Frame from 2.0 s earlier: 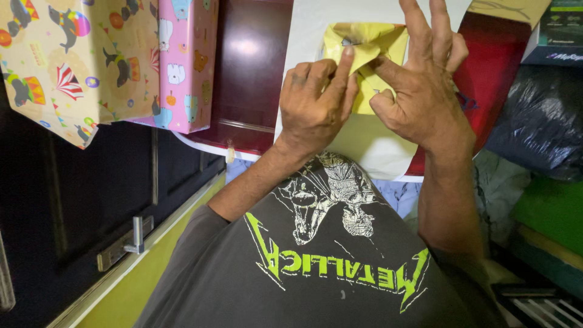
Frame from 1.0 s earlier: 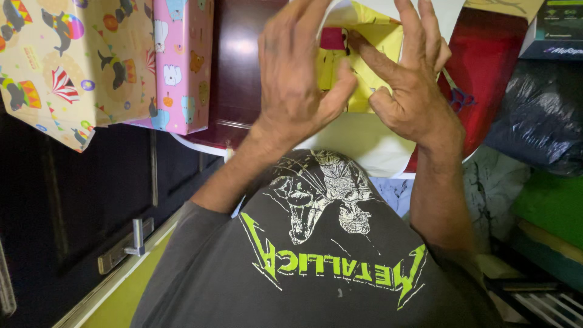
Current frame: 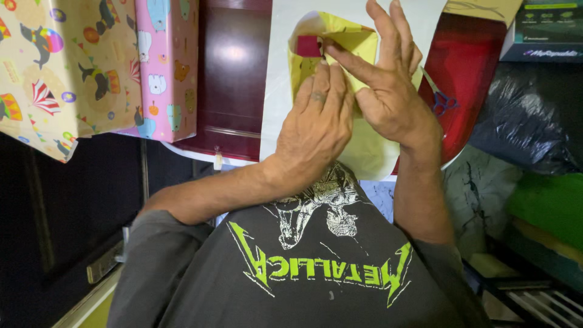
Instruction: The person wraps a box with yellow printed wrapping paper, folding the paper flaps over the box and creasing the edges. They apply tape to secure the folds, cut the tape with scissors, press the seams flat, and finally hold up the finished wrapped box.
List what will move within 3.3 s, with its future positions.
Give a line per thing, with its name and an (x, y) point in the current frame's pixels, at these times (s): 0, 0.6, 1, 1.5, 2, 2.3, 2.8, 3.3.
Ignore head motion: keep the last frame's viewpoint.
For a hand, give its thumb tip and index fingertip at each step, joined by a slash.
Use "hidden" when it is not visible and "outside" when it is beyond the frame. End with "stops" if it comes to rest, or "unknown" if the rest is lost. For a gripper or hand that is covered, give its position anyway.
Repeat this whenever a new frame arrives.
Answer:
box wrapped in yellow printed paper: (333, 64) (332, 54) (334, 53) (332, 51) (325, 49) stops
left hand: (336, 110)/(338, 77) (349, 96)/(342, 69) (344, 88)/(337, 64) (347, 81)/(340, 72) (352, 77)/(340, 70) (352, 80)/(342, 67) (353, 80)/(342, 61) (345, 76)/(337, 67)
right hand: (362, 89)/(326, 51) (364, 85)/(339, 47) (360, 36)/(366, 2) (353, 17)/(350, 8) (343, 10)/outside (333, 11)/outside (340, 23)/outside (357, 51)/(345, 35)

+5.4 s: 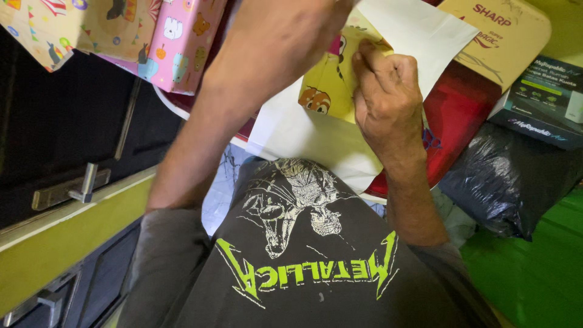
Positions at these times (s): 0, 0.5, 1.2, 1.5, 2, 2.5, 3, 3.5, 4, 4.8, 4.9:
left hand: (333, 28)/(332, 1) (317, 70)/(302, 39) (329, 91)/(332, 62) (344, 92)/(334, 64) (352, 98)/(333, 66) (350, 99)/(333, 68) (330, 64)/(314, 24) (341, 72)/(318, 24) (343, 72)/(319, 26) (343, 72)/(339, 35) (343, 72)/(342, 37)
right hand: (363, 84)/(357, 57) (362, 84)/(358, 56) (363, 85)/(358, 61) (365, 84)/(358, 61) (352, 74)/(361, 59) (355, 67)/(361, 66) (359, 71)/(366, 70) (364, 72)/(375, 64) (374, 54)/(368, 34) (389, 25)/(399, 23) (390, 23)/(400, 24)

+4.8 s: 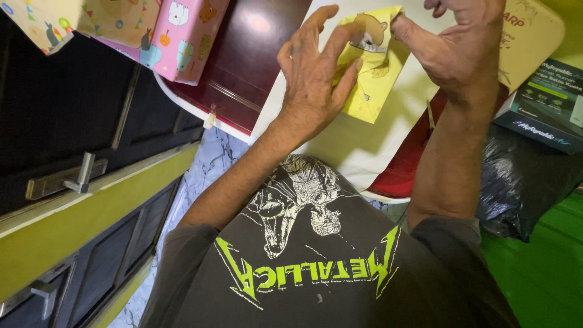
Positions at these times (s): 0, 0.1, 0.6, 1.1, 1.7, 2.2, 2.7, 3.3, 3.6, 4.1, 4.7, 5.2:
box wrapped in yellow printed paper: (366, 67) (367, 67) (370, 66) (369, 65) (370, 66) (370, 66) (368, 68) (361, 73) (365, 71) (381, 78) (384, 85) (386, 85)
left hand: (356, 67)/(356, 29) (356, 68)/(359, 31) (354, 73)/(366, 47) (357, 72)/(366, 44) (355, 75)/(366, 50) (355, 73)/(366, 47) (358, 67)/(364, 44) (363, 32)/(364, 30) (367, 50)/outside (381, 55)/outside (384, 64)/(388, 4) (384, 67)/(387, 7)
right hand: (409, 20)/(419, 19) (411, 18)/(420, 20) outside/(417, 4) (401, 24)/(415, 18) outside/(416, 10) (409, 7)/(414, 9) (377, 37)/(384, 27) (377, 44)/(384, 35) (381, 44)/(400, 24) (405, 46)/(433, 34) (411, 53)/(432, 45) (410, 59)/(446, 54)

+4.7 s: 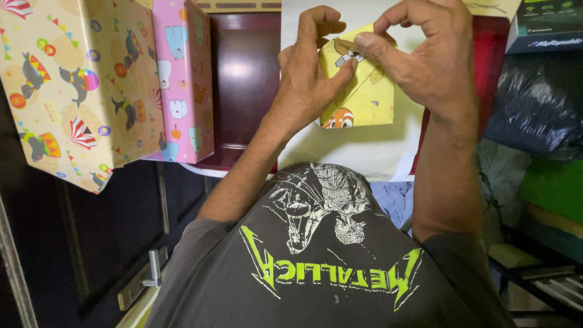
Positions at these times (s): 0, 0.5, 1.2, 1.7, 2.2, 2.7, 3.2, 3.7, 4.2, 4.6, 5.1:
left hand: (352, 62)/(332, 14) (354, 65)/(333, 17) (358, 60)/(340, 17) (357, 59)/(344, 22) (356, 58)/(350, 50) (354, 60)/(346, 54) (353, 60)/(345, 54) (335, 51)/(344, 43) (335, 50)/(343, 40) (351, 71)/(367, 45) (354, 89)/(361, 65)
right hand: (366, 45)/(383, 30) (365, 50)/(395, 33) (369, 22)/(382, 18) (370, 10)/(377, 11) (366, 8)/(372, 9) (365, 7)/(369, 2) (366, 42)/(367, 31) (367, 44)/(369, 33) stops

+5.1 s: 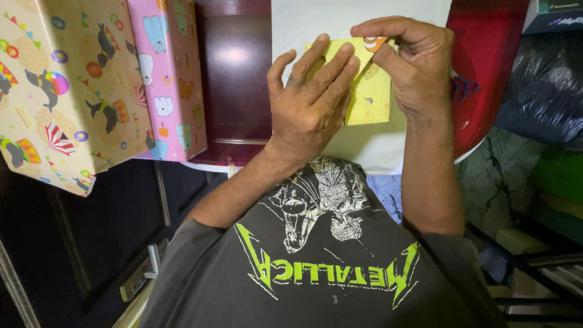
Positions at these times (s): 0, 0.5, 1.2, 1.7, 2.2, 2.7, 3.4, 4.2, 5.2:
box wrapped in yellow printed paper: (348, 82) (347, 81) (342, 81) (348, 81) (346, 74) (347, 67) (347, 63) (329, 52) (319, 38)
left hand: (350, 83)/(356, 58) (348, 83)/(351, 63) (351, 83)/(346, 61) (325, 93)/(323, 47) (326, 87)/(345, 60) (327, 76)/(342, 56) (328, 74)/(338, 39) (333, 92)/(319, 39) (326, 68)/(310, 41)
right hand: (364, 37)/(361, 23) (367, 86)/(369, 53) (354, 76)/(349, 69) (359, 80)/(352, 77) (360, 77)/(351, 71) (359, 88)/(357, 65) (332, 117)/(344, 60) (352, 83)/(329, 44) (281, 163)/(277, 146)

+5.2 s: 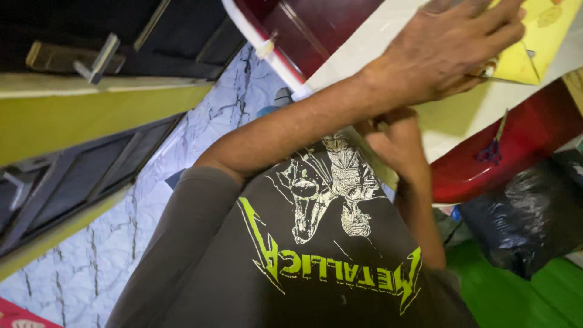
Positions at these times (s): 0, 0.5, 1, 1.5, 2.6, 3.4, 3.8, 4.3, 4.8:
box wrapped in yellow printed paper: (524, 32) (500, 26) (504, 23) (509, 35) (520, 81) (521, 81) stops
small roll of clear tape: (265, 49) (270, 45) (276, 55) (293, 50) (543, 110) (545, 102) (545, 104) (551, 139) (564, 118)
left hand: (484, 66)/(517, 27) (482, 40)/(520, 5) (478, 56)/(510, 15) (478, 81)/(509, 32) (444, 119)/(522, 70) (447, 123)/(509, 80) (451, 121)/(531, 82) (446, 120)/(536, 76) (449, 121)/(533, 81)
right hand: (354, 120)/(363, 100) (262, 40)/(277, 42) (275, 35)/(273, 45) (299, 38)/(294, 45) (569, 116)/outside (560, 102)/outside (562, 96)/outside (563, 133)/outside (571, 125)/outside

